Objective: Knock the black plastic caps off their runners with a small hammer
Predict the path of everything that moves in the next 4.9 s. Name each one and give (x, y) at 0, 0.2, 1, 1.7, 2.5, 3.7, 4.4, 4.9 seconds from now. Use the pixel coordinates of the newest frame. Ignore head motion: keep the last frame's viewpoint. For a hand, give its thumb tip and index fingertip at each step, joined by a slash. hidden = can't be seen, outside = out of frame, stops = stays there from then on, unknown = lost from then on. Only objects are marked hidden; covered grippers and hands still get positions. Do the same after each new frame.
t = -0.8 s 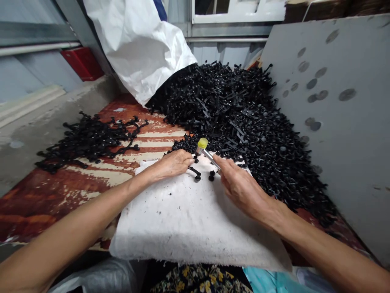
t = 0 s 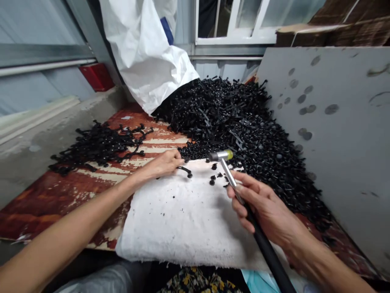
small hammer with yellow tip: (238, 195) (247, 216) (265, 215) (260, 213) (261, 218) stops
black plastic runner: (182, 168) (143, 137) hidden hidden hidden hidden hidden hidden
black plastic runner: hidden hidden hidden (206, 186) (202, 192) stops
left hand: (185, 160)/(179, 163) (148, 134)/(144, 137) (236, 159)/(236, 156) (207, 176)/(205, 174) (211, 183)/(204, 186) (213, 186)/(209, 189) stops
right hand: (231, 183)/(226, 176) (247, 212)/(235, 202) (272, 212)/(259, 195) (265, 214)/(252, 197) stops

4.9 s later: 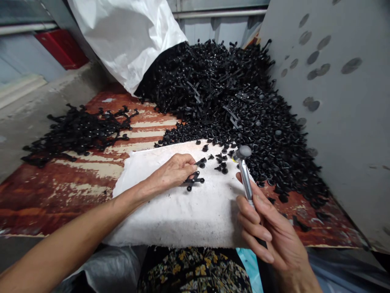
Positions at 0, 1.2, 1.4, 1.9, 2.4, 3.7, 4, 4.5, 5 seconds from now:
small hammer with yellow tip: (250, 199) (243, 166) (226, 170) (239, 179) (238, 186) (245, 195) (245, 195) (244, 182) (245, 163)
black plastic runner: (192, 177) (196, 179) (196, 181) (194, 191) (202, 183) (201, 168) stops
left hand: (199, 169)/(195, 173) (197, 171)/(194, 176) (195, 172)/(194, 177) (204, 181)/(198, 188) (190, 172)/(188, 184) (199, 164)/(197, 168) (199, 164)/(196, 169) (198, 166)/(190, 173) (197, 166)/(189, 172)
right hand: (256, 196)/(244, 177) (247, 188)/(231, 155) (243, 191)/(220, 162) (231, 183)/(223, 162) (225, 178)/(222, 168) (237, 186)/(232, 181) (238, 187)/(232, 181) (241, 186)/(231, 163) (248, 179)/(231, 148)

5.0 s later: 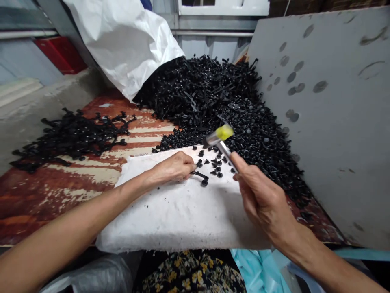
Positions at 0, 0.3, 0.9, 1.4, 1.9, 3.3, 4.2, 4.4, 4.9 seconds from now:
small hammer with yellow tip: (236, 167) (231, 166) (232, 189) (234, 202) (255, 202) (258, 206) stops
black plastic runner: (196, 173) (195, 172) (209, 194) (203, 186) (211, 191) (211, 185) stops
left hand: (193, 170)/(186, 176) (193, 170)/(186, 177) (204, 181)/(199, 185) (219, 180)/(209, 189) (223, 181)/(214, 190) (219, 174)/(216, 185) stops
right hand: (240, 181)/(224, 153) (236, 181)/(220, 155) (218, 180)/(214, 170) (221, 189)/(219, 178) (249, 192)/(242, 182) stops

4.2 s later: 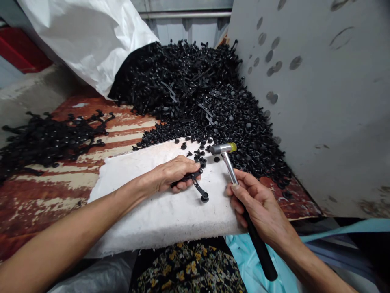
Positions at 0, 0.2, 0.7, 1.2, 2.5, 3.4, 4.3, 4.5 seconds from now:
small hammer with yellow tip: (238, 193) (238, 193) (238, 193) (238, 193) (247, 175) (238, 178) (234, 172) (262, 178)
left hand: (201, 166)/(198, 178) (201, 166)/(198, 178) (200, 165)/(198, 178) (201, 166)/(198, 179) (202, 170)/(200, 182) (201, 170)/(192, 177) stops
right hand: (230, 181)/(227, 174) (229, 181)/(226, 174) (229, 182)/(226, 174) (230, 181)/(225, 173) (248, 191)/(243, 159) (244, 191)/(230, 164) (249, 191)/(239, 162) (252, 191)/(247, 159)

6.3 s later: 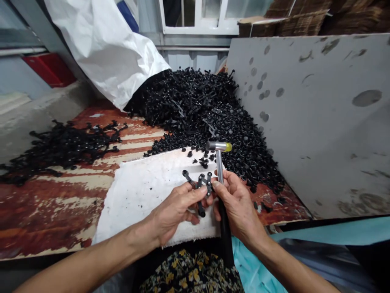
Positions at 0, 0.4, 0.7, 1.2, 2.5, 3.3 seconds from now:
small hammer with yellow tip: (222, 190) (227, 189) (232, 191) (232, 191) (234, 186) (246, 185)
black plastic runner: (200, 187) (191, 178) stops
left hand: (210, 187)/(209, 195) (200, 173)/(194, 176) (199, 170)/(192, 173) (200, 170)/(193, 172) (198, 173)/(192, 174) (196, 175)/(193, 177)
right hand: (212, 177)/(213, 176) (218, 179)/(218, 177) (224, 181)/(224, 180) (224, 180)/(224, 179) (239, 196)/(229, 169) (246, 197)/(237, 168)

